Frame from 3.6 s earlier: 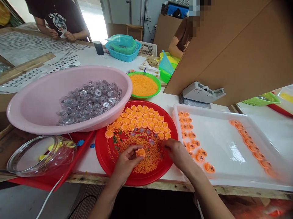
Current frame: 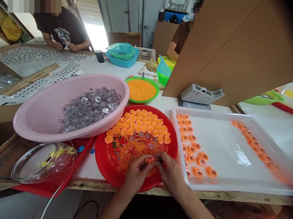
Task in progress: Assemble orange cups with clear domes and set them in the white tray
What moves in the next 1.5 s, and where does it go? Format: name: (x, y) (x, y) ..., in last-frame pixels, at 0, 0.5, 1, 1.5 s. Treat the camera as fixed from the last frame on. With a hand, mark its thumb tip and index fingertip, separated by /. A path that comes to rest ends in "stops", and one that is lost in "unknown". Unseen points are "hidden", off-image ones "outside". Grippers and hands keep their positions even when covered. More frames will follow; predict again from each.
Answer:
left hand: (154, 165)/(155, 158) (150, 159)/(151, 153) (151, 159)/(151, 148) (154, 162)/(152, 153)

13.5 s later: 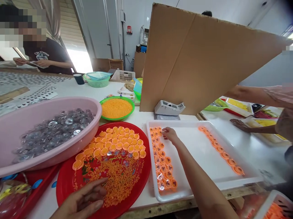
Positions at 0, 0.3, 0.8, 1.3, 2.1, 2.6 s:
orange plastic cup: (136, 155) (136, 155) (136, 155) (128, 165) (115, 187) (106, 182)
right hand: (161, 131)/(162, 131) (161, 131)/(162, 132) (161, 133)/(161, 132) (131, 163)/(130, 163) (120, 176)/(118, 175) (127, 169)/(121, 164)

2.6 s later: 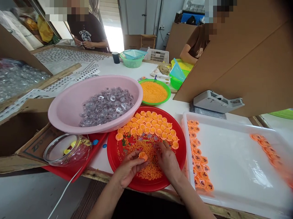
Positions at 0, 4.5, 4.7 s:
orange plastic cup: (143, 157) hidden (167, 147)

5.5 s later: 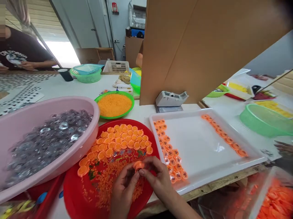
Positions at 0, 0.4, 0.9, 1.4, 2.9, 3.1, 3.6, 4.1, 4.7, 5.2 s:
orange plastic cup: (139, 165) (173, 133) hidden hidden hidden hidden hidden hidden hidden hidden
clear plastic dome: (139, 164) (173, 133) hidden hidden hidden hidden hidden hidden hidden hidden
orange plastic cup: (149, 150) (149, 150) (149, 150) (133, 153) (114, 186) (111, 187) (115, 182) (119, 181) (127, 184) (126, 180)
clear plastic dome: hidden hidden hidden hidden hidden hidden (128, 168) (133, 173) (128, 181) (126, 178)
left hand: (139, 173)/(138, 165) (148, 175)/(148, 166) (131, 166)/(135, 166) (125, 173)/(127, 168) (111, 182)/(112, 177) (109, 183)/(111, 178) (114, 179)/(115, 175) (117, 177)/(120, 172) (125, 179)/(129, 176) (129, 183)/(129, 172)
right hand: (141, 171)/(142, 167) (170, 134)/(171, 134) (158, 139)/(157, 141) (136, 156)/(134, 154) (131, 157)/(127, 158) (124, 159)/(121, 159) (128, 165)/(128, 163) (134, 171)/(138, 168) (130, 182)/(134, 182) (130, 178)/(132, 176)

